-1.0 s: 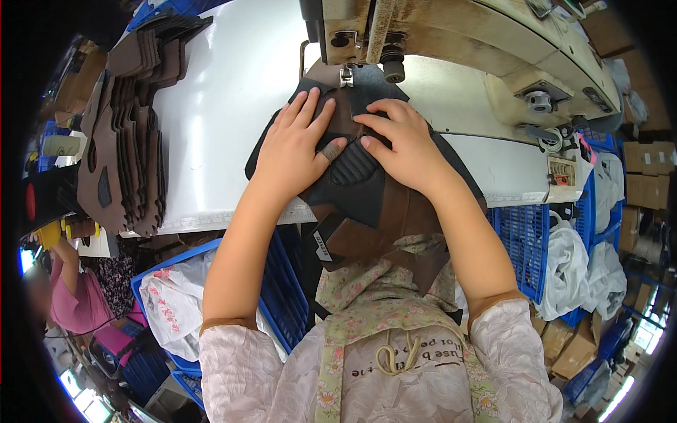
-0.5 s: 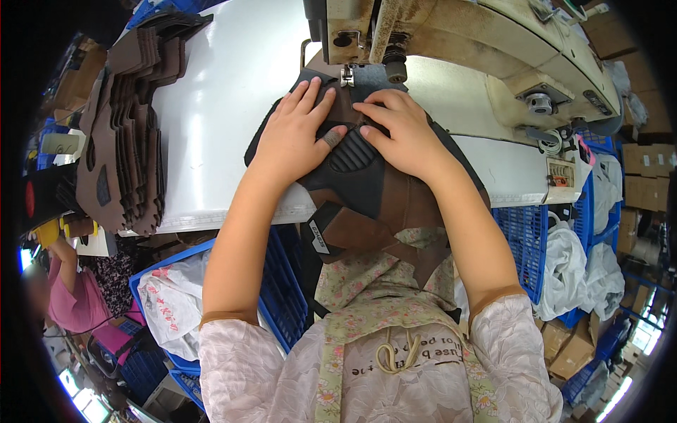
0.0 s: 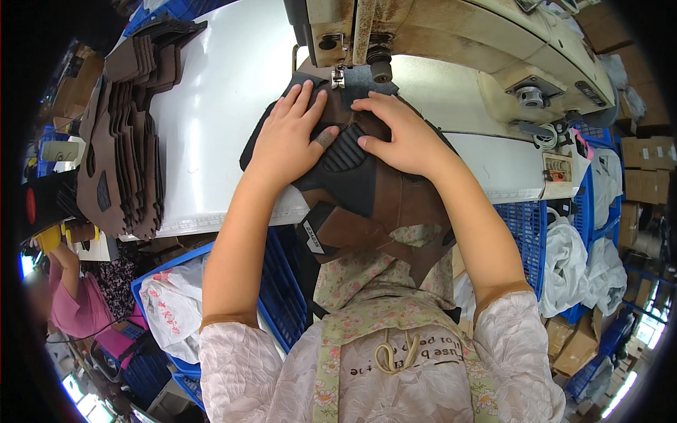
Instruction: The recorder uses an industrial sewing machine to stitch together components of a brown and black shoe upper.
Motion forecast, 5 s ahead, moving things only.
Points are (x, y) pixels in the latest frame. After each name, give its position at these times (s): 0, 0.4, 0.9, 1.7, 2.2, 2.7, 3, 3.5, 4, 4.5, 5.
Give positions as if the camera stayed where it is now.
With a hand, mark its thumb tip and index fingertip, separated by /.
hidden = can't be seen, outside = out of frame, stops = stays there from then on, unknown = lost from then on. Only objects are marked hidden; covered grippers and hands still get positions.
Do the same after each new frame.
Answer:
brown and black shoe upper: (363, 182) (362, 176) (360, 161) (360, 151) (356, 148) (359, 145) (364, 142) (308, 148) (298, 141) (281, 138) (272, 129)
right hand: (363, 141)/(357, 107) (363, 139)/(355, 104) (358, 126)/(353, 94) (351, 113)/(353, 89) (352, 112)/(353, 87) (354, 113)/(353, 81) (373, 98)/(364, 74) (350, 127)/(354, 97) (350, 126)/(350, 100) (362, 108)/(346, 98) (362, 106)/(346, 98)

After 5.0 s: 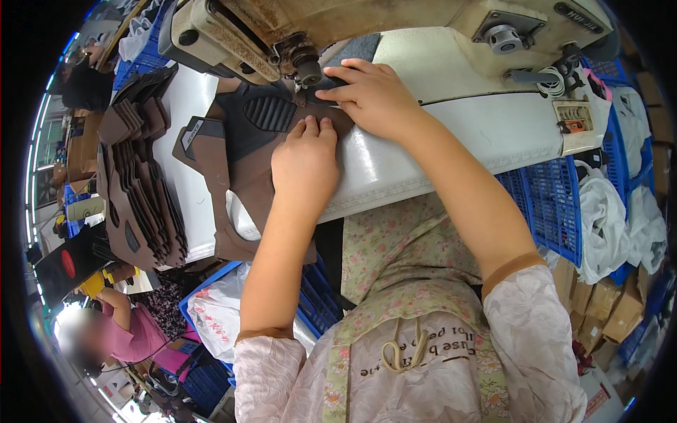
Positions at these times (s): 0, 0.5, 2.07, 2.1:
brown and black shoe upper: (257, 147) (254, 146) (255, 133) (255, 133)
left hand: (317, 146)/(324, 118) (317, 146)/(324, 122) (327, 127)/(327, 118) (326, 125)/(326, 118)
right hand: (339, 99)/(322, 95) (343, 103)/(324, 97) (347, 82)/(323, 80) (346, 82)/(324, 80)

